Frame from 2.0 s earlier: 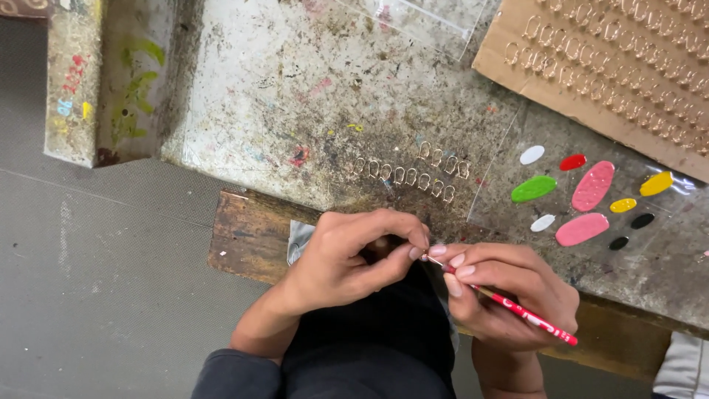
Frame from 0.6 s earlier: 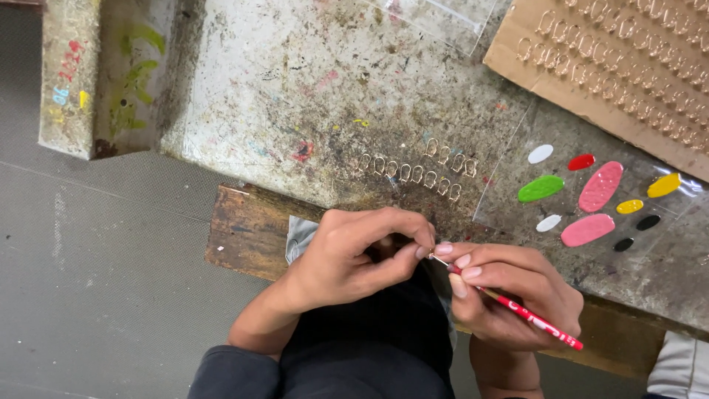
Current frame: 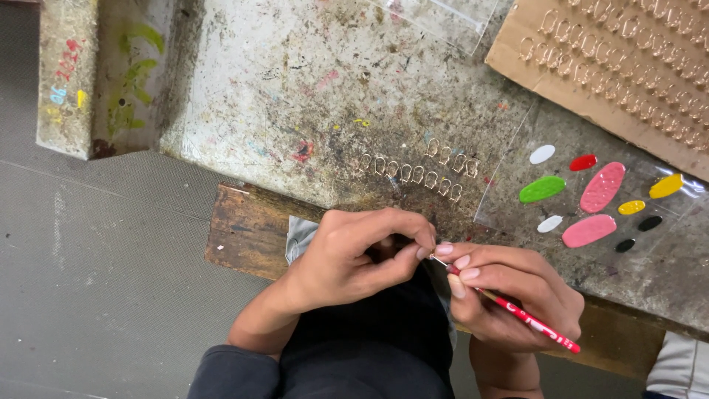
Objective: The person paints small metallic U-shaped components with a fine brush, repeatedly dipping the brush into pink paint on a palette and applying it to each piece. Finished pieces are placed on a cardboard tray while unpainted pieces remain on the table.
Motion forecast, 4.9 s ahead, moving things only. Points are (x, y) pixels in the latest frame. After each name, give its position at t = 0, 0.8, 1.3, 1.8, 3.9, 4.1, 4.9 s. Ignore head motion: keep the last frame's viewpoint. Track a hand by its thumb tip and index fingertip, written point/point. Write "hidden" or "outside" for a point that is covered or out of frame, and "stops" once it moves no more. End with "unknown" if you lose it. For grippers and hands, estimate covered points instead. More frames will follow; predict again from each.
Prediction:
red fine paintbrush: (511, 307) (540, 313) (613, 351) (617, 341) hidden outside (642, 340)
small metallic U-shaped piece: (430, 255) (438, 254) (449, 253) (452, 251) (434, 267) (436, 298) outside
left hand: (419, 246)/(426, 245) (424, 244)/(430, 244) (437, 250)/(437, 249) (438, 249)/(435, 252) (435, 256)/(433, 267) (430, 285)/(441, 294) outside
right hand: (456, 268)/(468, 276) (491, 274)/(508, 275) (573, 309)/(612, 321) (576, 293)/(599, 304) unknown

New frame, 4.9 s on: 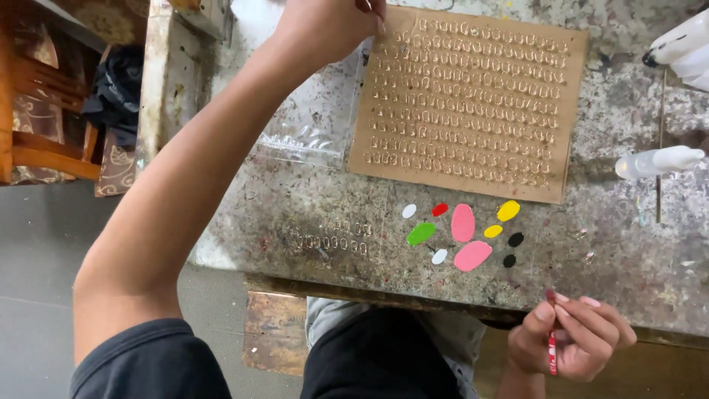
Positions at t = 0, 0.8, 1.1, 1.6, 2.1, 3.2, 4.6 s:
red fine paintbrush: (552, 338) (556, 339) (560, 343) (559, 358) (562, 322) (621, 285) (451, 353)
small metallic U-shaped piece: (580, 238) (580, 238) (580, 238) (580, 238) (580, 238) (598, 253) (437, 340)
left hand: (369, 24)/(379, 27) (382, 32)/(384, 29) outside (324, 353)/(328, 343) (381, 313)/(377, 304) (444, 300)/(444, 280) (430, 340)/(428, 333)
right hand: (553, 308)/(567, 317) (556, 311)/(567, 319) (562, 320)/(575, 325) (564, 325)/(571, 328) (587, 327)/(598, 312) (598, 257)/(612, 257) (450, 343)/(447, 340)

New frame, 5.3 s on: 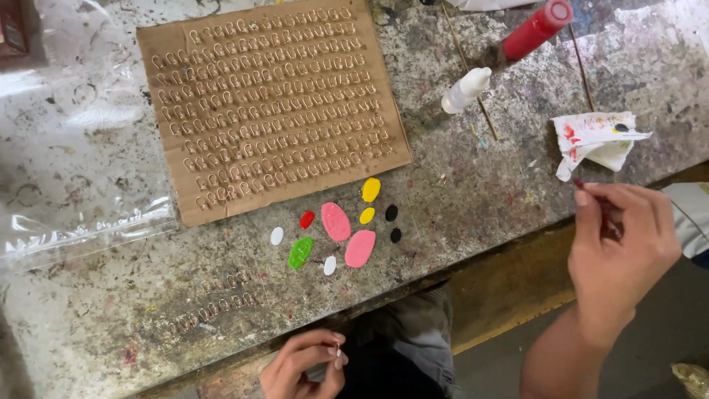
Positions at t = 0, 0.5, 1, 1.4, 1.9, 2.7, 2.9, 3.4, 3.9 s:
red fine paintbrush: (598, 206) (591, 196) (496, 263) (414, 285) (407, 272) (309, 241) (310, 237) (312, 240) (353, 375)
small metallic U-shaped piece: (338, 351) (338, 346) (312, 343) (304, 346) (303, 343) (298, 348) (299, 347) stops
left hand: (339, 350)/(336, 353) (337, 344)/(336, 350) (307, 346)/(305, 347) (297, 349)/(293, 349) (295, 344)/(294, 340) (289, 351)/(291, 351) (290, 350)/(292, 351) (290, 350)/(291, 353) (296, 346)/(294, 346)
right hand: (581, 189)/(592, 189) (594, 186)/(590, 181) (486, 246)/(498, 244) (375, 276)/(382, 272) (370, 265)/(383, 264) (283, 245)/(281, 243) (287, 241)/(283, 238) (287, 241)/(286, 241) (328, 379)/(332, 373)

